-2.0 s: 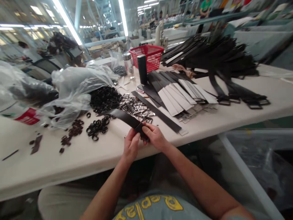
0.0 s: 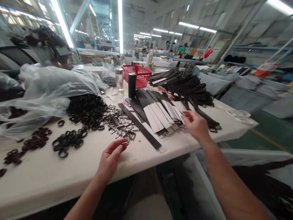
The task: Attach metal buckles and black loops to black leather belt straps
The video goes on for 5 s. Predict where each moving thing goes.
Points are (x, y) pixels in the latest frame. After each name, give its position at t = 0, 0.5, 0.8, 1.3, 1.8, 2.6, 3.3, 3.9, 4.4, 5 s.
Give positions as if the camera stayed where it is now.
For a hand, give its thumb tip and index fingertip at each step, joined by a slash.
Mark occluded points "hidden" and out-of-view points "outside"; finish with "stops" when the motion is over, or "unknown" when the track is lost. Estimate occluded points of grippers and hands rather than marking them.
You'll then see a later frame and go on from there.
black leather belt strap: (140, 126) (134, 120) (139, 119) (119, 148) (110, 184) (82, 217) (108, 185) (127, 164) (110, 167) (114, 184)
black belt loop: hidden hidden hidden hidden hidden hidden hidden (59, 151) (100, 161) (105, 177)
left hand: (122, 144)/(124, 140) (123, 145)/(126, 141) (125, 143)/(127, 137) (117, 130)/(124, 128) (92, 178)/(98, 166) (79, 209)/(82, 197) (79, 217)/(85, 218) (63, 155)/(64, 155) (96, 159)/(97, 163) (104, 167)/(113, 171)
right hand: (181, 116)/(181, 112) (143, 125)/(142, 122) (148, 122)/(145, 119) (157, 151)/(148, 143) (144, 177)/(138, 165) (95, 208)/(94, 205) (113, 178)/(115, 177) (129, 160)/(131, 159) (115, 163)/(115, 164) (114, 182)/(114, 182)

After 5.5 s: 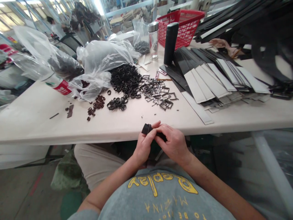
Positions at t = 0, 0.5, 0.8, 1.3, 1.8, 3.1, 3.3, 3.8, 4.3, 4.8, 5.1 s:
black leather belt strap: (157, 133) (157, 133) (157, 136) (165, 139) (168, 134) (169, 138) (166, 142) (156, 131) (158, 133) (160, 132) (162, 134)
black belt loop: (149, 129) (153, 131) (158, 134) (166, 139) hidden hidden hidden hidden hidden hidden hidden
metal belt buckle: hidden hidden hidden hidden hidden (139, 119) (139, 119) (150, 121) (150, 126) (156, 130) (158, 131)
left hand: (155, 129)/(159, 122) (151, 127)/(156, 123) (151, 129)/(156, 126) (153, 129)/(152, 127) (160, 124)/(162, 124) (139, 123)/(141, 117) (139, 122)/(140, 117) (148, 118)/(149, 119) (152, 128)/(150, 127) (150, 131)/(146, 120) (157, 133)/(156, 124)
right hand: (156, 133)/(154, 134) (155, 135)/(155, 130) (163, 140)/(164, 145) (165, 142)/(164, 134) (166, 137)/(166, 130) (164, 140)/(164, 135) (161, 144)/(160, 140) (155, 132)/(153, 133) (154, 135)/(153, 134) (156, 135)/(158, 131) (158, 136)/(160, 132)

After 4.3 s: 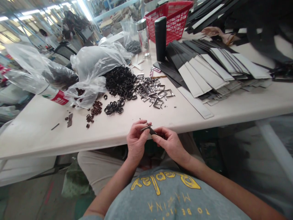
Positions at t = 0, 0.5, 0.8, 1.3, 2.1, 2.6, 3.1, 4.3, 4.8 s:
black leather belt strap: (156, 133) (159, 132) (160, 134) (157, 135) (154, 136) (152, 136) (153, 135) (156, 131) (170, 115)
metal belt buckle: (146, 127) (154, 130) (156, 131) (154, 132) (155, 134) (154, 131) (155, 131) (153, 130) hidden
left hand: (149, 129)/(147, 128) (148, 132)/(143, 122) (155, 134)/(154, 125) (154, 134)/(151, 128) (155, 138)/(157, 135) (149, 132)/(150, 128) (152, 132)/(156, 128) (157, 138)/(157, 124) unknown
right hand: (151, 136)/(152, 135) (154, 135)/(157, 131) (157, 136)/(158, 132) (159, 141)/(155, 138) (153, 140)/(158, 148) (158, 143)/(161, 150) (157, 143)/(159, 149) (159, 136)/(157, 138) (126, 104)/(118, 95)

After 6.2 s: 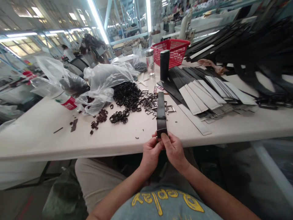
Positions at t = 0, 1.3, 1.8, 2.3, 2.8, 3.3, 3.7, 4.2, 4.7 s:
black belt loop: (161, 118) (163, 112) (161, 114) (160, 115) stops
metal belt buckle: (161, 138) (169, 132) (170, 134) (169, 133) hidden hidden hidden hidden hidden
black belt loop: hidden (136, 112) (159, 124) (161, 124) (161, 126) (161, 127) (163, 127) hidden hidden
left hand: (166, 140)/(166, 142) (137, 112)/(136, 113) (159, 125)/(157, 126) (161, 125)/(158, 121) (160, 126)/(159, 125) (162, 128)/(160, 125) (162, 128)/(161, 126) (163, 130)/(162, 128) (162, 132)/(167, 127)
right hand: (162, 133)/(155, 135) (165, 126)/(164, 130) (162, 126)/(162, 131) (160, 129)/(162, 134) (160, 130)/(162, 135) (161, 131)/(163, 136) (161, 130)/(162, 135) (162, 134)/(161, 135) (162, 133)/(161, 134)

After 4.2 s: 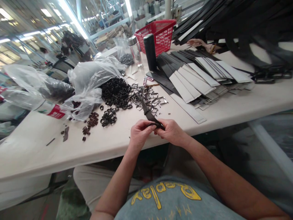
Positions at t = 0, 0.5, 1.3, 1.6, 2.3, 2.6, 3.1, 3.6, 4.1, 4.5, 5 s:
black leather belt strap: (148, 112) (149, 110) (147, 112) (138, 111) (147, 113) (168, 99) (260, 48) (283, 50) outside stops
black belt loop: (147, 112) (149, 112) (145, 113) (151, 121) (158, 124) (178, 112) hidden hidden hidden hidden hidden
black leather belt strap: hidden hidden hidden hidden hidden hidden hidden hidden hidden (216, 59) (202, 78)
left hand: (155, 126)/(154, 124) (154, 128)/(159, 122) (143, 109)/(148, 111) (148, 118)/(152, 116) (158, 126)/(161, 118) (154, 127)/(153, 117) unknown
right hand: (154, 129)/(154, 131) (154, 129)/(154, 130) (156, 125)/(157, 131) (154, 125)/(156, 130) (160, 128)/(158, 130) (181, 116)/(178, 121) (280, 48)/(277, 54) (263, 74)/(267, 71) (218, 67)/(225, 66) (220, 60)/(224, 61) (207, 78)/(210, 79)

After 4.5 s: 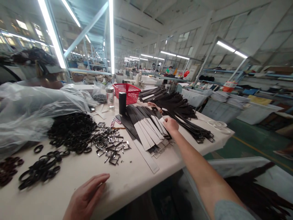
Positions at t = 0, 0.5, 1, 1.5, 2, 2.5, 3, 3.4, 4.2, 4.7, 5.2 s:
black leather belt strap: (160, 119) (152, 133) (132, 179) (119, 207) (106, 215) outside (128, 181) (127, 182) (110, 184) (110, 210) (113, 198)
black belt loop: hidden hidden hidden hidden hidden hidden hidden (46, 175) (94, 182) (95, 210) (112, 196)
left hand: (105, 187)/(110, 179) (110, 178)/(114, 170) (89, 159)/(101, 155) (96, 193)/(104, 187) (98, 211)/(103, 195) outside/(103, 217) (53, 188)/(58, 181) (46, 179)/(48, 180) (94, 183)/(91, 185) (96, 199)/(100, 205) (111, 193)/(118, 182)
right hand: (162, 121)/(164, 122) (155, 135)/(157, 135) (146, 179)/(143, 180) (126, 215)/(126, 191) (104, 219)/(106, 212) (102, 219)/outside (124, 185)/(127, 182) (124, 184)/(127, 180) (111, 187)/(111, 188) (106, 216)/(106, 217) (114, 200)/(113, 201)

